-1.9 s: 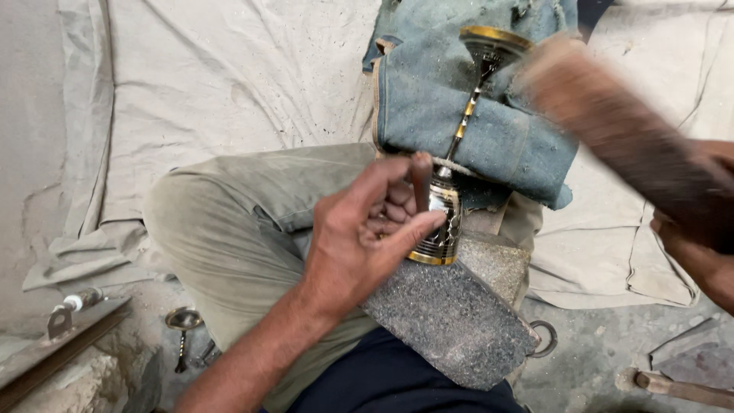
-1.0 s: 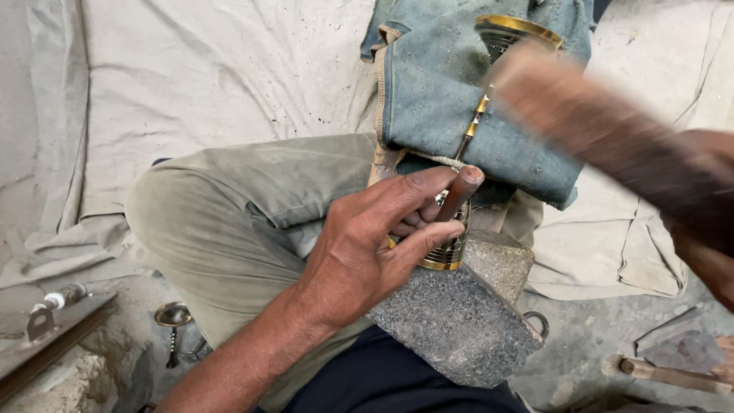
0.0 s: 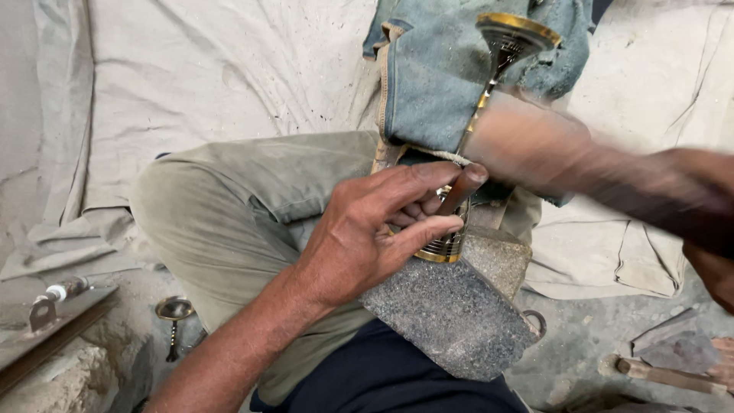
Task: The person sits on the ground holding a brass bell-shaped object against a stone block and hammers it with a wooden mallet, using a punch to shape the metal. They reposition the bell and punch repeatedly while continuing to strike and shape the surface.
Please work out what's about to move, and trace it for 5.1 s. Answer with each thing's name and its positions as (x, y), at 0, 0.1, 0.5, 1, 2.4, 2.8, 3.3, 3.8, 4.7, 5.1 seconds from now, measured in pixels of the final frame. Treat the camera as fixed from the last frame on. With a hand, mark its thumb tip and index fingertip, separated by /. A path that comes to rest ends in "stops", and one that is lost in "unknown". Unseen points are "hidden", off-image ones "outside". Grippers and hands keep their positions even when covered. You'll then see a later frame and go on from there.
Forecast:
rusty metal punch: (460, 192) (459, 192) (460, 193) (461, 192) (452, 204) (431, 167) (433, 166) (432, 167) (443, 171) (446, 175)
flat wooden mallet: (619, 181) (639, 130) (628, 154) (715, 97) (617, 200) (726, 79) (591, 92) (577, 116) (583, 92) (587, 72)
left hand: (454, 233)/(464, 172) (454, 235)/(464, 173) (453, 233)/(461, 173) (453, 233)/(462, 169) (448, 238)/(464, 187) (440, 207)/(435, 148) (447, 206)/(426, 154) (448, 204)/(427, 154) (447, 211)/(435, 151) (453, 216)/(443, 153)
right hand: (645, 216)/(644, 192) (648, 216)/(648, 192) (660, 223)/(661, 204) (664, 223)/(665, 209) (678, 241)/(682, 234) (684, 194)/(702, 206) (680, 126)/(665, 73) (661, 134)/(646, 81) (642, 157)/(628, 122) (631, 163)/(631, 144)

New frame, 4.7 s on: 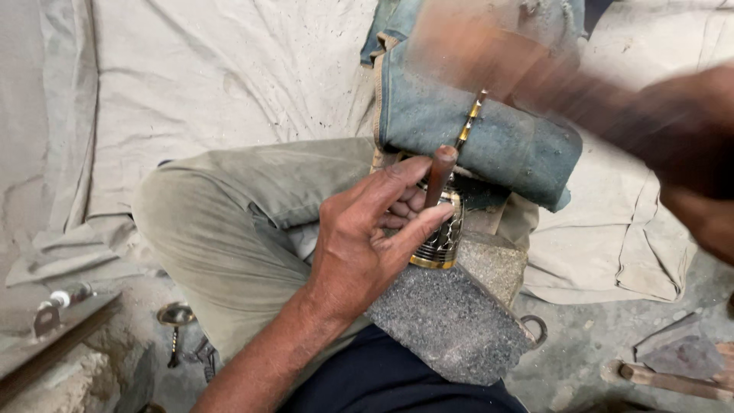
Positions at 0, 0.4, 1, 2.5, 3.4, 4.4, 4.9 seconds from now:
rusty metal punch: (439, 178) (442, 181) (446, 181) (440, 193) (426, 185) (443, 162) (446, 164)
flat wooden mallet: (579, 98) (583, 78) (614, 105) (649, 139) (585, 94) (592, 131) (589, 133)
left hand: (444, 217)/(431, 158) (449, 221)/(439, 160) (450, 224)/(449, 163) (448, 227)/(454, 172) (441, 207)/(429, 155) (450, 203)/(438, 148) (449, 206)/(440, 151)
right hand: (639, 162)/(624, 127) (629, 168)/(628, 149) (653, 190)/(656, 178) (659, 215)/(665, 207) (662, 143)/(682, 145) (653, 159)/(655, 118) (594, 170)/(591, 114)

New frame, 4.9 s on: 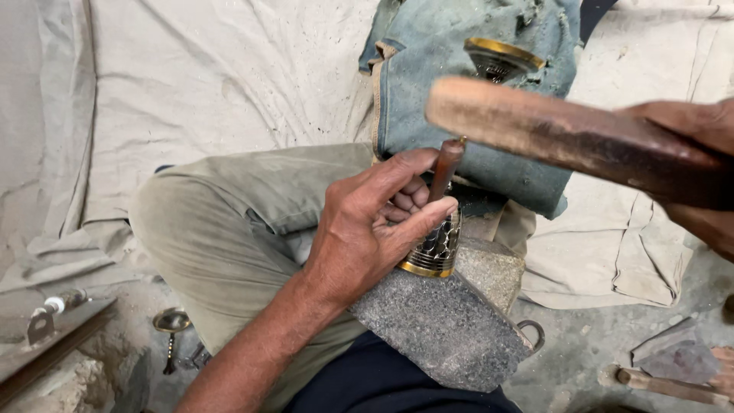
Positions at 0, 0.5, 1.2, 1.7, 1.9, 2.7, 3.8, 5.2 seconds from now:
rusty metal punch: (444, 171) (450, 174) (437, 161) (456, 154) (463, 158) stops
flat wooden mallet: (585, 140) (643, 88) (705, 247) (604, 129) (606, 126) (603, 138) (707, 70) (625, 117)
left hand: (446, 213)/(437, 158) (448, 219)/(445, 161) (444, 198)/(440, 141) (455, 204)/(457, 138) (456, 206)/(460, 142) (456, 202)/(461, 139) (455, 204)/(459, 142) (458, 203)/(468, 142)
right hand: (590, 177)/(587, 121) (593, 188)/(592, 133) (659, 186)/(677, 137) (645, 198)/(634, 120) (667, 192)/(655, 125) (639, 184)/(658, 182) (649, 187)/(662, 177) (650, 188)/(655, 122)

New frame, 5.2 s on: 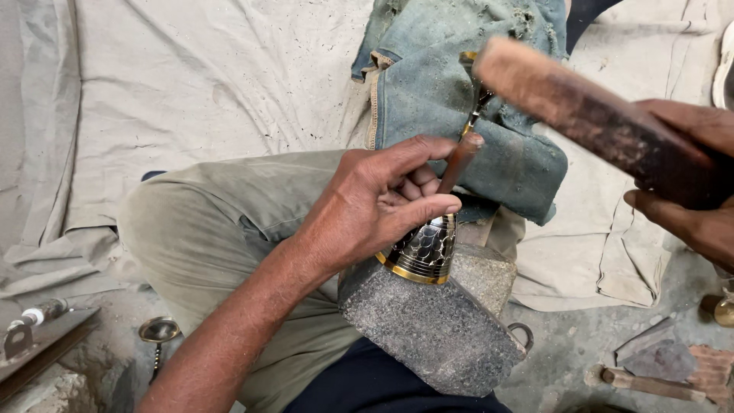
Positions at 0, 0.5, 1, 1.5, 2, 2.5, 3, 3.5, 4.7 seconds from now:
black and brass engraved goblet: (431, 227) (430, 227) (430, 228) (431, 225) (434, 220) (423, 213) (424, 213) (426, 216) (435, 230)
rusty metal punch: (459, 163) (460, 164) (461, 164) (459, 161) (420, 172) (389, 222) (378, 211) (391, 219) (478, 230)
flat wooden mallet: (608, 126) (617, 119) (601, 128) (669, 85) (583, 130) (490, 213) (531, 201) (498, 177) (646, 210)
left hand: (452, 210)/(461, 150) (452, 212)/(463, 151) (451, 210)/(461, 151) (450, 208)/(456, 152) (429, 214)/(432, 157) (379, 236)/(392, 211) (387, 241)/(386, 192) (404, 252)/(406, 202) (460, 268)/(488, 212)
right hand: (632, 194)/(636, 131) (634, 203)/(629, 141) (632, 199)/(634, 155) (634, 198)/(634, 150) (582, 234)/(583, 178) (477, 281)/(464, 216) (493, 259)/(496, 212) (466, 247)/(476, 195) (601, 281)/(630, 253)

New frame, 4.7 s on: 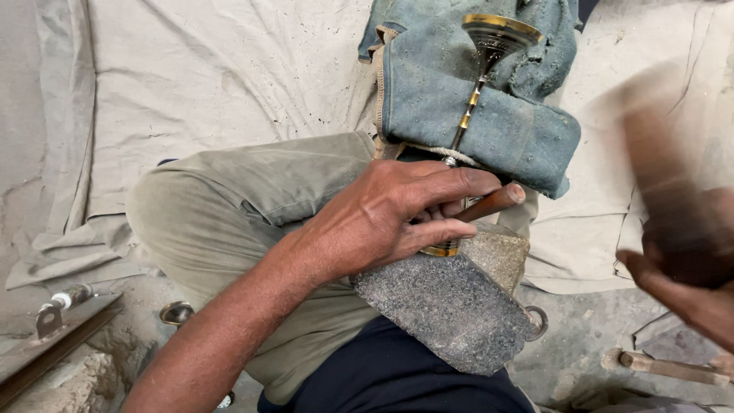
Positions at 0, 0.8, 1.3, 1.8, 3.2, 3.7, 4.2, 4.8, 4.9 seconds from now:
black and brass engraved goblet: (445, 206) (442, 208) (440, 211) (440, 207) (415, 183) (419, 182) (413, 184) (409, 184) (406, 184)
rusty metal punch: (489, 204) (493, 214) (485, 221) (483, 222) hidden hidden hidden hidden hidden
flat wooden mallet: (665, 184) (691, 211) (614, 245) (698, 238) (521, 339) stops
pale rope loop: (452, 154) (452, 154) (452, 154) (452, 154) (436, 150) (430, 145) (421, 173) (418, 206) (420, 199)
left hand: (471, 243)/(498, 185) (466, 248)/(502, 196) (462, 250)/(499, 203) (456, 251)/(494, 206) (449, 203)/(407, 122) (482, 205)/(447, 137) (425, 219)/(412, 131) (413, 227)/(369, 205) (417, 230)/(368, 190)
right hand: (617, 260)/(648, 230) (630, 266)/(629, 262) (672, 274)/(654, 267) (672, 273)/(662, 262) (449, 183)/(462, 155) (451, 152)/(441, 105) (434, 185)/(439, 168) (468, 185)/(473, 166) (471, 169)/(510, 118)

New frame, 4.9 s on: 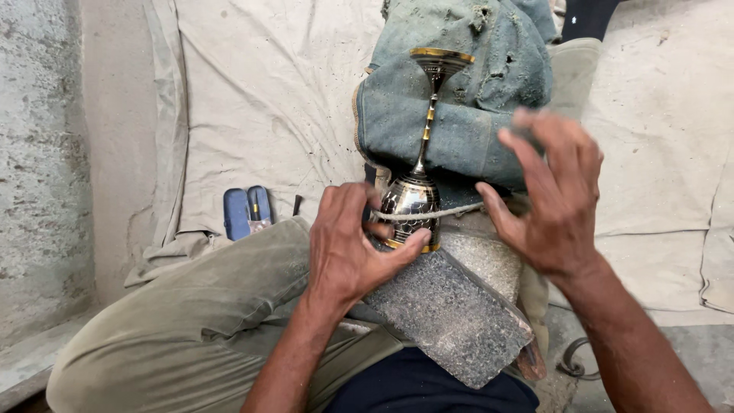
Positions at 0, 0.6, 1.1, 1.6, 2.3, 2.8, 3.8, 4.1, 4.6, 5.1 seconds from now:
black and brass engraved goblet: (412, 197) (423, 191) (421, 184) (417, 186) (424, 192) (429, 192) (426, 194) (428, 193) (424, 191) (418, 194)
rusty metal punch: hidden (369, 177) (377, 175) (381, 172) (367, 176) (380, 177) hidden hidden (342, 237) (384, 206)
flat wooden mallet: (530, 356) (530, 356) (530, 356) (530, 356) (530, 356) (530, 356) (530, 356) (530, 356) (530, 356) (587, 310)
pale rope loop: (427, 215) (427, 215) (424, 203) (426, 223) (424, 239) stops
worn blue denim pad: (459, 101) (458, 100) (459, 98) (459, 98) (460, 98) (459, 91) (454, 114) (448, 125) stops
left hand: (424, 241)/(377, 204) (434, 250)/(394, 179) (440, 239)/(399, 162) (431, 238)/(391, 169) (429, 239)/(401, 163) (445, 250)/(420, 188) (444, 253)/(424, 172) (433, 254)/(401, 195) (371, 229)/(375, 217) (407, 227)/(402, 201)
right hand: (469, 180)/(488, 127) (466, 169)/(490, 82) (460, 220)/(453, 189) (467, 203)/(462, 184) (466, 180)/(456, 90) (455, 183)/(450, 88) (389, 85)/outside (453, 97)/(469, 26) (544, 246)/(548, 208) (579, 336)/(599, 268)

